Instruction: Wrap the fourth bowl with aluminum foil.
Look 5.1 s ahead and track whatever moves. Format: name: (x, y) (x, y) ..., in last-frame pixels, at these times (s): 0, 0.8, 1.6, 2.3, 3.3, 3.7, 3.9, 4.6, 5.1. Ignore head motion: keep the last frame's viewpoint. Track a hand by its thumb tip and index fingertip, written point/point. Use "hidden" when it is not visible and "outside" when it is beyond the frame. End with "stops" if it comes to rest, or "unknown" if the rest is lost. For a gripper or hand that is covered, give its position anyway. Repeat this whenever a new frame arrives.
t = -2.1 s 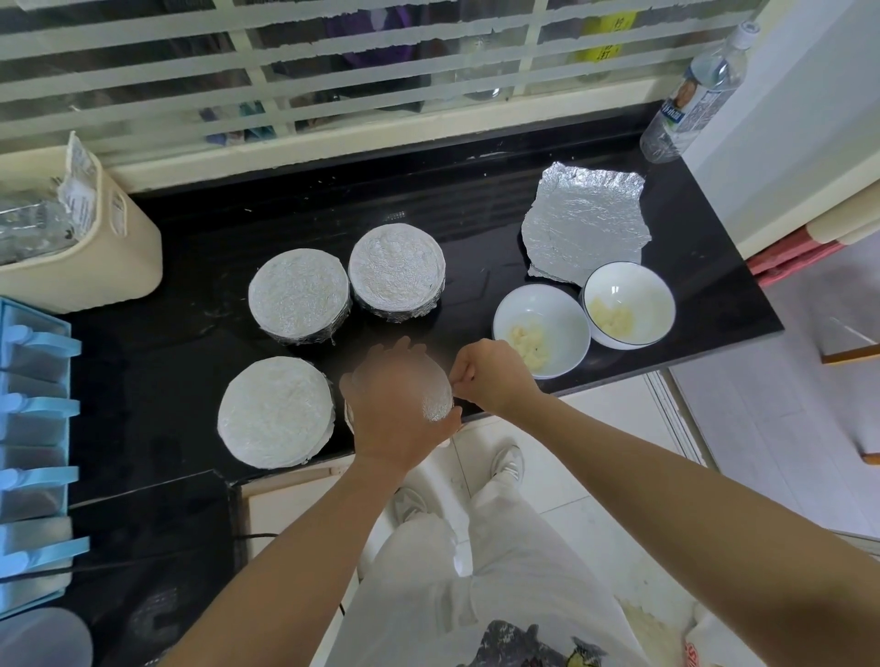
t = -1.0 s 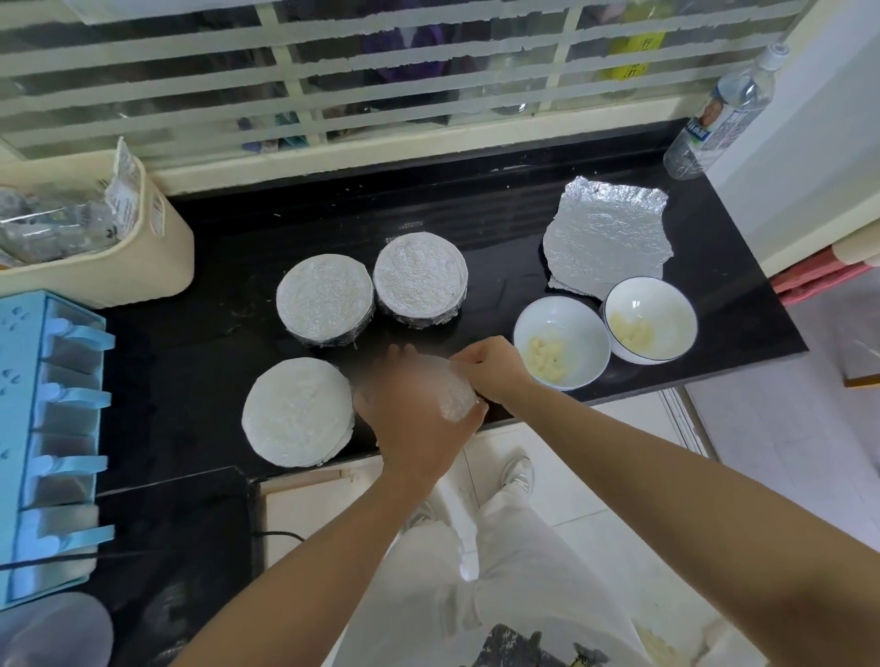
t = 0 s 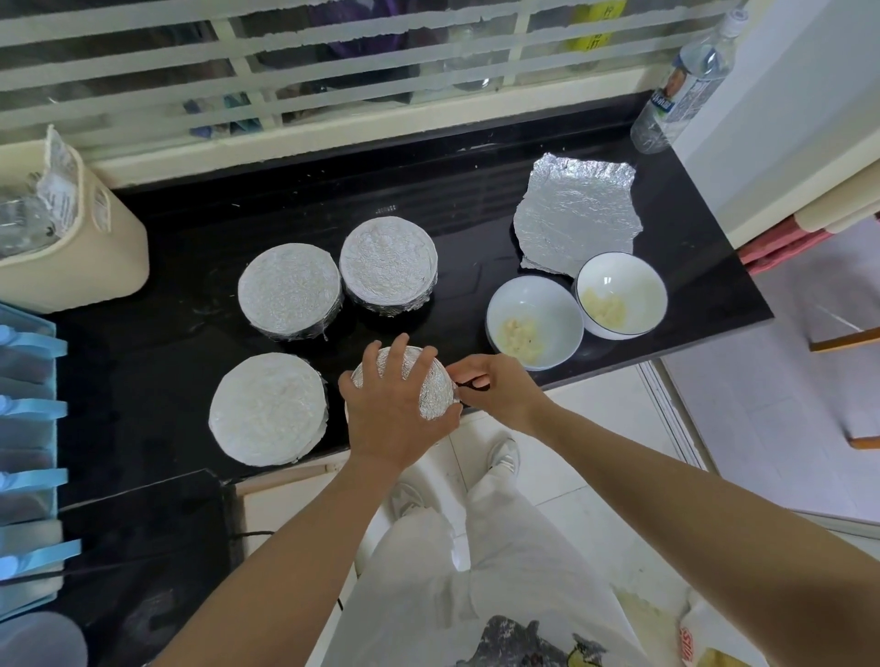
left hand: (453, 400)/(423, 353) (454, 399)/(423, 351) (454, 401)/(423, 351) (456, 399)/(423, 350) (461, 379)/(389, 328) (454, 403)/(421, 346) (452, 404)/(421, 349) (453, 401)/(419, 349) (456, 394)/(415, 348)
right hand: (449, 386)/(438, 375) (453, 382)/(448, 380) (450, 369)/(453, 371) (445, 376)/(435, 379) (421, 353)/(415, 358) (423, 355)/(419, 365) (455, 365)/(433, 363) (447, 384)/(439, 382) (457, 394)/(436, 376)

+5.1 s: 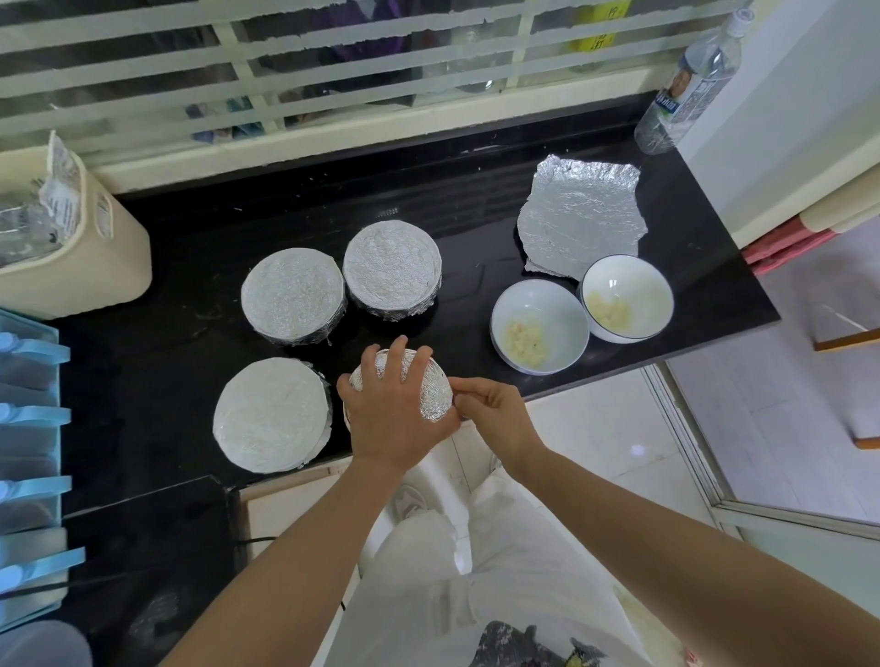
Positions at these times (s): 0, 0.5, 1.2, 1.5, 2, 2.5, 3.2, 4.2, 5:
foil-covered bowl: (399, 393) (396, 393) (396, 393) (396, 392) (403, 391) (416, 388) (414, 387) (399, 390) (399, 390)
left hand: (461, 400)/(419, 353) (453, 393)/(412, 348) (430, 368)/(412, 348) (420, 363)/(409, 344) (399, 347)/(379, 330) (472, 408)/(426, 339) (467, 405)/(418, 340) (448, 338)/(439, 322) (529, 275)/(512, 272)
right hand: (462, 399)/(440, 381) (459, 412)/(451, 402) (452, 400)/(449, 403) (443, 391)/(435, 397) (442, 357)/(431, 356) (430, 348)/(433, 362) (452, 357)/(431, 355) (525, 317)/(498, 314) (601, 236)/(586, 233)

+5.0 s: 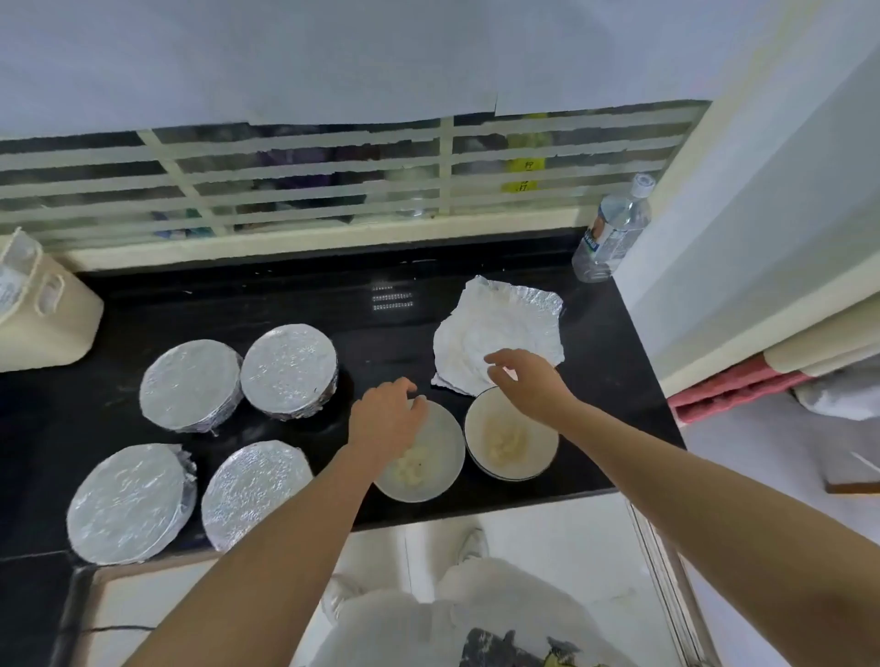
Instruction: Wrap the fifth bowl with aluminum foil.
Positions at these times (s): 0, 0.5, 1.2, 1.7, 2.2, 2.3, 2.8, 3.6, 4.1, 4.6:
pale blue-white bowl with garlic: (419, 452) (417, 451) (418, 454) (417, 454) (415, 455) (415, 456) (409, 469) (386, 464) (414, 460) (409, 460)
aluminum foil sheet: (498, 334) (503, 334) (505, 328) (502, 323) (490, 336) (478, 335) (405, 358) (398, 445) (421, 450) (417, 449)
dark-rimmed white bowl with garlic: (512, 435) (512, 435) (512, 435) (512, 435) (512, 435) (512, 435) (512, 435) (513, 427) (551, 427) (551, 426)
left hand: (417, 394)/(410, 386) (408, 412)/(404, 401) (403, 426)/(392, 397) (398, 419)/(394, 406) (398, 421)/(394, 406) (396, 418)/(390, 403) (319, 338)/(353, 365) (334, 410)/(317, 420) (360, 409)/(347, 424) (365, 423)/(343, 399)
right hand: (491, 366)/(485, 358) (452, 397)/(471, 399) (443, 396)/(458, 390) (460, 370)/(483, 386) (477, 381)/(475, 364) (468, 359)/(465, 341) (458, 366)/(458, 361) (475, 479)/(447, 389) (515, 469)/(495, 373) (411, 506)/(413, 399)

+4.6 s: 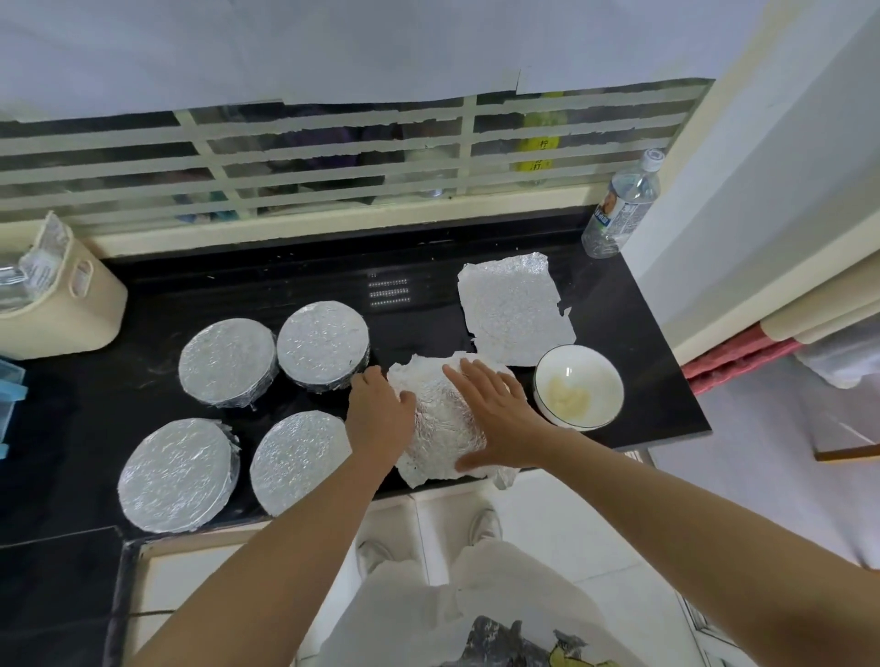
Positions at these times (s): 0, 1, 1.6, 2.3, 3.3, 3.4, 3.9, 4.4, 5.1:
left hand: (401, 391)/(377, 371) (472, 464)/(432, 385) (481, 470)/(441, 371) (478, 455)/(440, 377) (476, 477)/(430, 390) (476, 477)/(428, 389) (491, 448)/(446, 385) (489, 451)/(455, 384) (488, 450)/(453, 385)
right hand: (451, 465)/(447, 365) (453, 473)/(446, 366) (449, 474)/(449, 362) (451, 396)/(458, 363) (450, 395)/(447, 378) (450, 394)/(447, 377) (461, 385)/(454, 373) (487, 413)/(483, 377) (491, 422)/(488, 421)

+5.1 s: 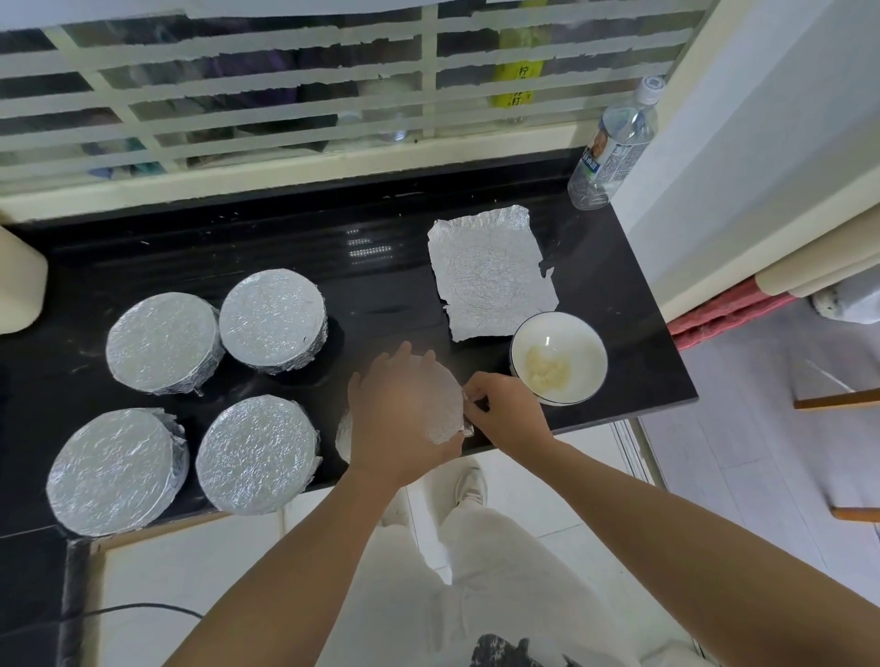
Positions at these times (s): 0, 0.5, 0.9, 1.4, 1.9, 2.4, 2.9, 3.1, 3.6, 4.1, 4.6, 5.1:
left hand: (461, 431)/(423, 360) (461, 429)/(422, 361) (462, 427)/(422, 361) (461, 425)/(422, 360) (460, 424)/(420, 359) (459, 427)/(419, 358) (461, 424)/(420, 358) (462, 419)/(417, 357) (465, 406)/(398, 358) (455, 415)/(379, 367) (457, 430)/(413, 360) (452, 431)/(432, 369)
right hand: (464, 400)/(462, 398) (468, 396)/(460, 395) (471, 394)/(460, 400) (466, 436)/(451, 404) (463, 426)/(456, 407) (459, 415)/(454, 405) (465, 412)/(451, 399) (466, 403)/(444, 399) (446, 382)/(440, 400) (424, 367)/(436, 382) (416, 364)/(411, 352) (445, 377)/(432, 353)

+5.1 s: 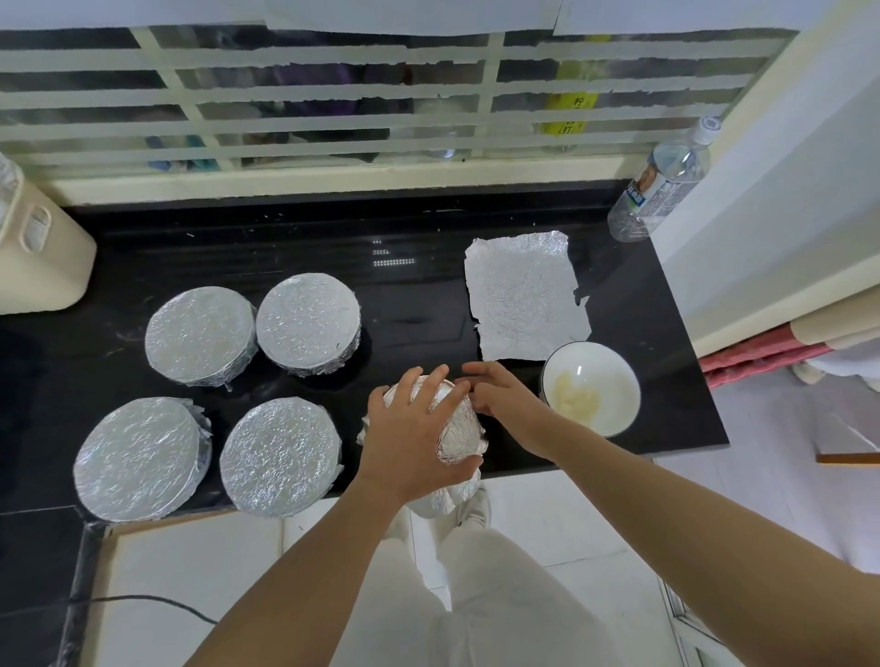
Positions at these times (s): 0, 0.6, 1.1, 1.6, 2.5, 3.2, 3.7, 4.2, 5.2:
left hand: (476, 453)/(461, 387) (475, 452)/(457, 388) (477, 446)/(456, 385) (481, 437)/(453, 380) (486, 445)/(446, 369) (476, 444)/(450, 386) (477, 442)/(452, 386) (477, 442)/(450, 386) (481, 432)/(445, 378)
right hand: (474, 397)/(461, 370) (479, 426)/(479, 425) (477, 414)/(480, 416) (474, 419)/(467, 410) (453, 386)/(456, 406) (488, 419)/(473, 394) (475, 415)/(466, 403) (477, 403)/(476, 406) (468, 415)/(459, 398)

